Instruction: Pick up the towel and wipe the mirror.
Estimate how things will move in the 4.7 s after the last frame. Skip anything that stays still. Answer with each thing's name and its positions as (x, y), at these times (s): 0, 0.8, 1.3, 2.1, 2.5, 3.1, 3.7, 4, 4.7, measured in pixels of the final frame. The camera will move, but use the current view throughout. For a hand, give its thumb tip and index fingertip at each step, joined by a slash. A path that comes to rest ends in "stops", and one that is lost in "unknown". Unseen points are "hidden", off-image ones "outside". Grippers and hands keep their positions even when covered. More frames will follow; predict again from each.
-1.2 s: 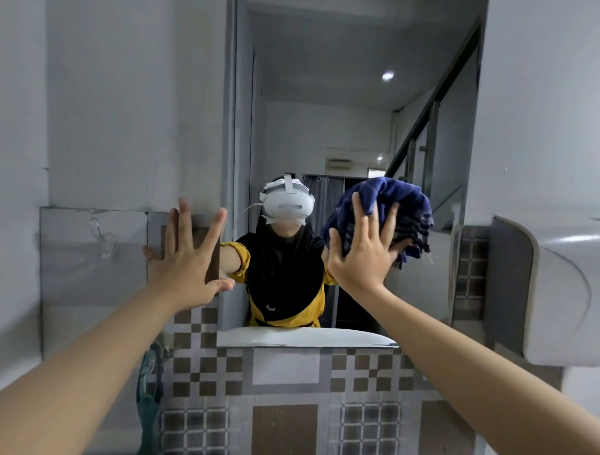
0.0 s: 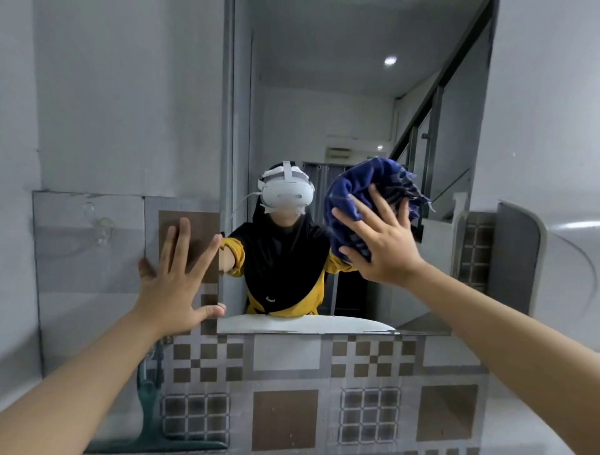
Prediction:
blue plaid towel: (373, 205) (407, 234) (321, 234) (330, 229) (433, 239) (365, 272) (269, 263) (298, 276) (425, 315)
left hand: (229, 315)/(218, 236) (226, 316)/(214, 234) (225, 312)/(213, 238) (227, 323)/(214, 259) (227, 325)/(215, 260) (225, 323)/(213, 259) (220, 323)/(211, 264) (218, 327)/(215, 268) (218, 328)/(216, 270)
right hand: (342, 244)/(337, 204) (362, 238)/(392, 209) (275, 242)/(299, 208) (300, 267)/(292, 232) (391, 256)/(417, 220) (322, 267)/(357, 242) (229, 290)/(233, 252) (271, 316)/(261, 283) (390, 309)/(432, 289)

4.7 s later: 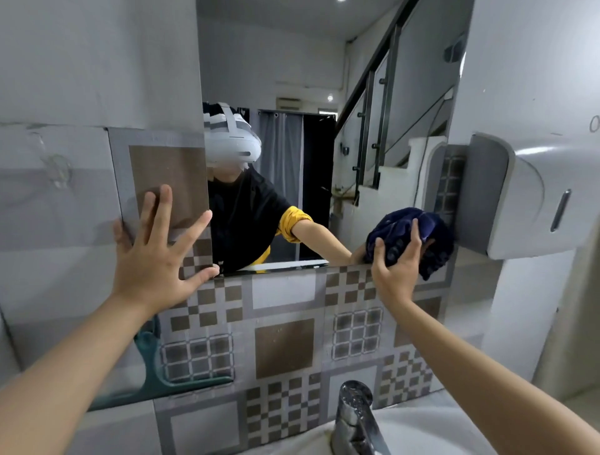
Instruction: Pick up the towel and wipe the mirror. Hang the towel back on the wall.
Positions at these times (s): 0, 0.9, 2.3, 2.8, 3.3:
blue plaid towel: (410, 240) (239, 281) (86, 286) (62, 189) (49, 216)
left hand: (219, 271)/(206, 213) (192, 243)/(198, 210) (35, 222)/(48, 207) (1, 134)/outside (4, 161)/(13, 155)
right hand: (378, 238)/(415, 218) (202, 298)/(238, 257) (108, 220)/(97, 209) (39, 132)/(41, 104) (63, 167)/(69, 170)

